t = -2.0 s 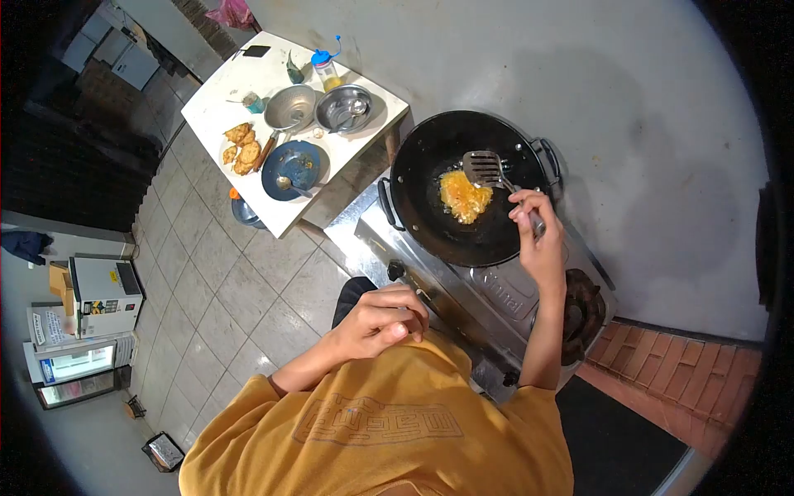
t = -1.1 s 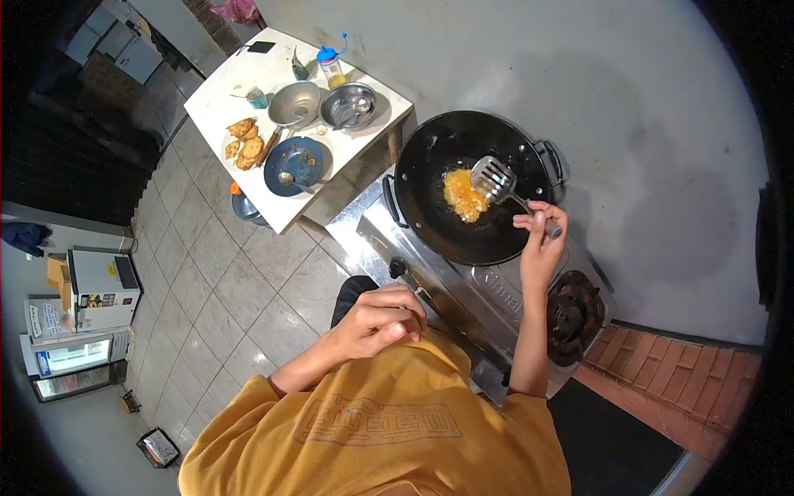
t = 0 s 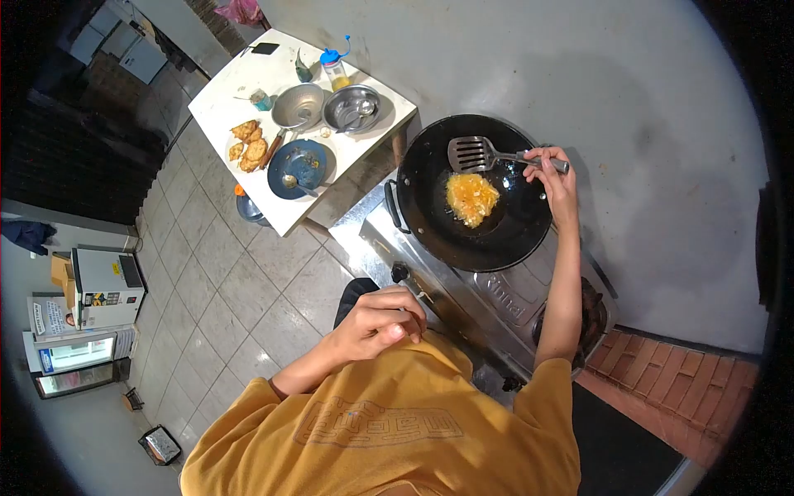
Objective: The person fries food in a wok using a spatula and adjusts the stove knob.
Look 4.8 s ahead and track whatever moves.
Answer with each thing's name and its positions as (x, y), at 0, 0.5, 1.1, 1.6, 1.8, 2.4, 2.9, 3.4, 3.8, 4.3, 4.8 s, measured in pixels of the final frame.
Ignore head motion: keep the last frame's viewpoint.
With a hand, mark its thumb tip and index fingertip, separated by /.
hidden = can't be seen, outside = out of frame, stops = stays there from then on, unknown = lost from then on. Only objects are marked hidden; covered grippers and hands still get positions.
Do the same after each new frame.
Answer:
slotted metal spatula: (504, 156) (506, 151) (491, 160) (515, 193) (507, 214) (471, 227) (451, 218) (466, 214) (459, 217) (435, 199) (428, 197)
right hand: (548, 157)/(542, 160) (546, 155)/(542, 160) (545, 152)/(537, 157) (543, 202)/(545, 201) (522, 226)/(528, 224) (459, 252)/(468, 250) (441, 236)/(448, 238) (480, 226)/(487, 227) (476, 225)/(485, 226) (468, 208)/(477, 214) (466, 211)/(477, 215)

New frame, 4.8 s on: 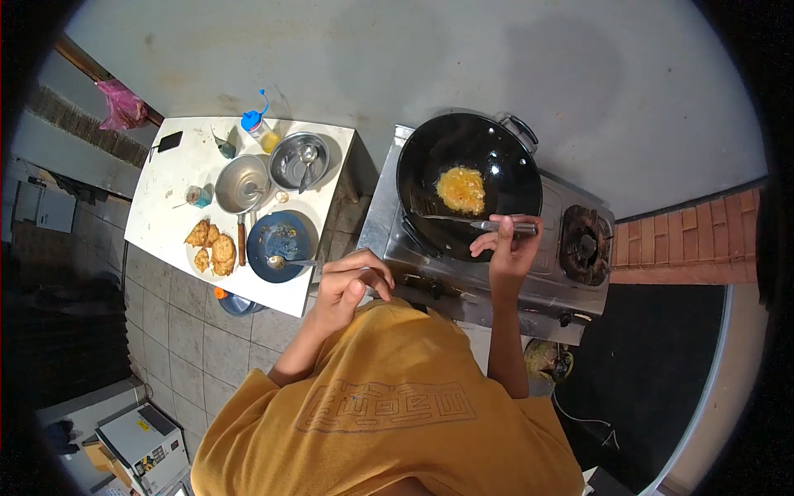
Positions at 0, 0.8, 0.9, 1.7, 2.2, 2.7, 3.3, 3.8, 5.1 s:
slotted metal spatula: (466, 222) (469, 221) (472, 219) (482, 223) (501, 205) (513, 187) (495, 205) (489, 205) (498, 204)
left hand: (362, 280)/(386, 296) (366, 286)/(387, 300) (367, 287)/(388, 301) (378, 286)/(397, 301) (383, 285)/(400, 297) (382, 285)/(401, 298) (380, 290)/(399, 302) (380, 296)/(401, 307) (367, 306)/(391, 311)
right hand: (509, 220)/(514, 217) (515, 213)/(518, 213) (515, 211)/(519, 211) (516, 205)/(520, 207) (543, 192)/(544, 193) (565, 176)/(561, 179) (520, 204)/(521, 205) stops

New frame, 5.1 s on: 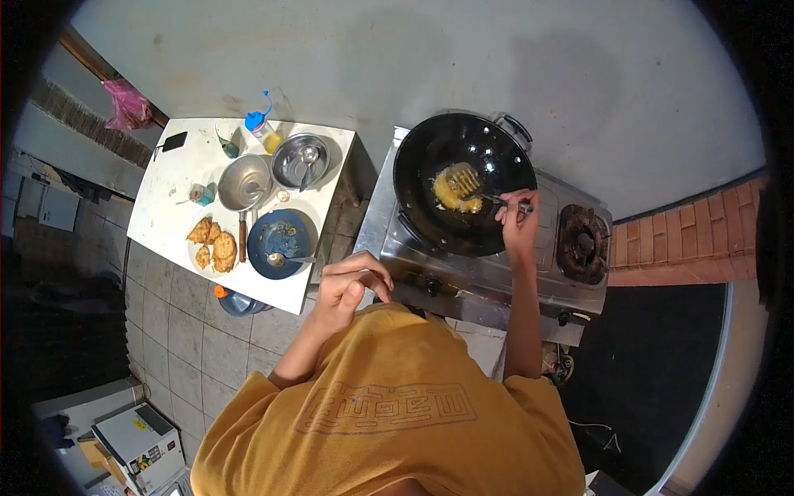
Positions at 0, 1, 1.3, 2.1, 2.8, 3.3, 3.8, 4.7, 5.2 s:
slotted metal spatula: (491, 198) (477, 214) (469, 217) (494, 199) (489, 206) (483, 204) (489, 198) (489, 198) (520, 199)
left hand: (358, 283)/(384, 295) (345, 305)/(374, 309) (343, 307)/(372, 313) (347, 309)/(375, 315) (352, 306)/(381, 309) (350, 307)/(380, 304) (347, 302)/(380, 305) stops
right hand: (514, 197)/(515, 199) (484, 222)/(489, 222) (481, 222)/(487, 224) (498, 220)/(502, 221) (485, 248)/(487, 242) (479, 248)/(480, 242) (492, 231)/(492, 228) (507, 215)/(507, 212) (529, 211)/(529, 210)

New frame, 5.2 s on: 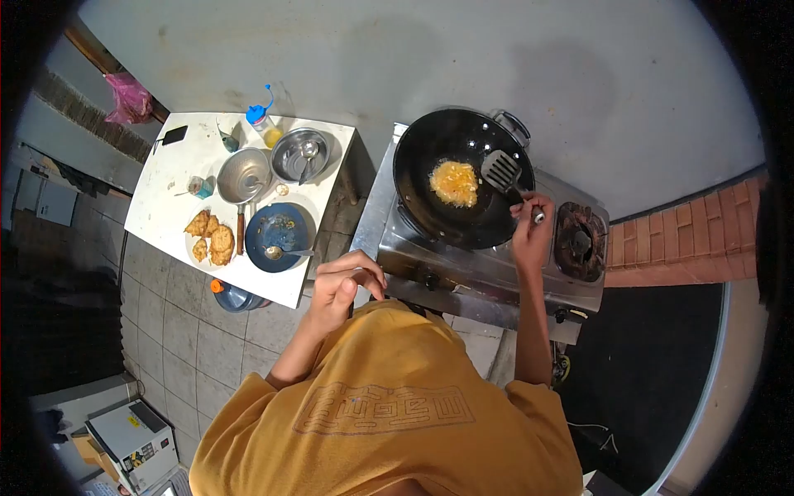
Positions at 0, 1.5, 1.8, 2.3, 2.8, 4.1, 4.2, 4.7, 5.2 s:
slotted metal spatula: (519, 191) (488, 190) (483, 191) (481, 193) (480, 195) (487, 197) stops
left hand: (350, 279)/(379, 289) (355, 280)/(383, 291) (355, 277)/(382, 290) (368, 273)/(391, 286) (376, 267)/(399, 282) stops
right hand: (528, 203)/(528, 202) (513, 194)/(513, 196) (504, 194)/(507, 199) (488, 191)/(493, 202) (489, 191)/(494, 204) (497, 198)/(501, 211) (495, 198)/(500, 210) (501, 187)/(506, 200) (516, 187)/(511, 201)

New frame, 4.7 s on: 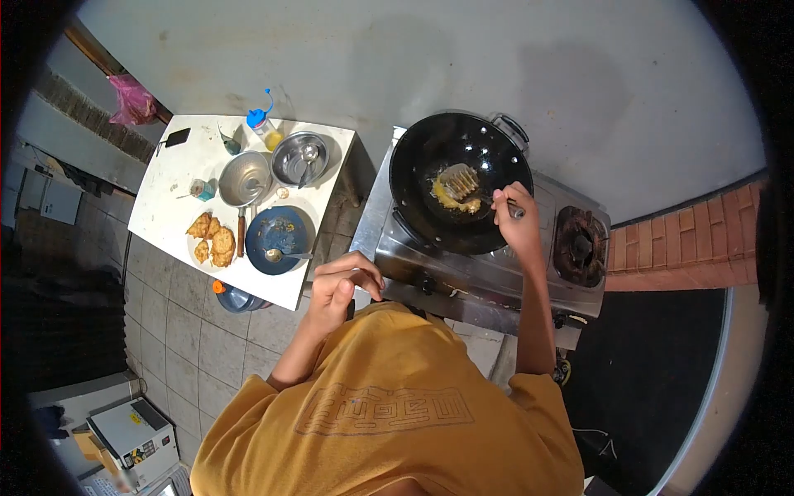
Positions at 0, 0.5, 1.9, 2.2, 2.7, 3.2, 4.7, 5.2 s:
slotted metal spatula: (486, 198) (486, 200) (507, 187) (527, 179) (503, 186) (494, 186) (527, 189) (522, 191)
golden fritter: (455, 190) (455, 190) (455, 190) (455, 190) (443, 184) (439, 180) (456, 191) (456, 191)
right hand: (497, 193)/(501, 206) (512, 193)/(507, 207) (524, 165)/(533, 182) (529, 153)/(545, 165) (518, 165)/(520, 176) (513, 177)/(505, 182) (538, 169)/(543, 177) (536, 208)/(535, 201)

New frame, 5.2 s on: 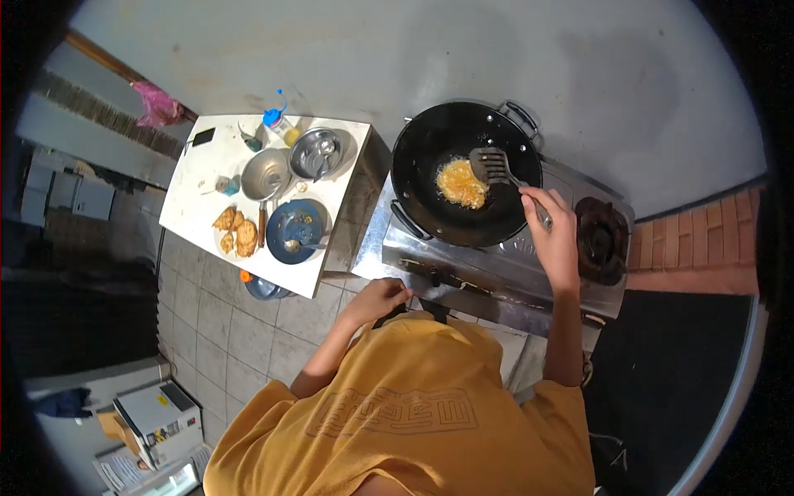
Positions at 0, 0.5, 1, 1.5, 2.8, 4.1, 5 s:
slotted metal spatula: (514, 181) (480, 219) (495, 270) (493, 285) (484, 277) (527, 179) (529, 157)
left hand: (412, 292)/(404, 297) (431, 281)/(416, 286) (442, 277)/(433, 285) (435, 278)/(426, 290) (436, 280)/(427, 289) (355, 275)/(361, 279) (377, 278)/(384, 288)
right hand: (528, 199)/(529, 191) (469, 274)/(473, 260) (468, 320)/(487, 311) (470, 330)/(490, 318) (462, 327)/(483, 313) (535, 153)/(541, 162) (534, 142)/(535, 142)

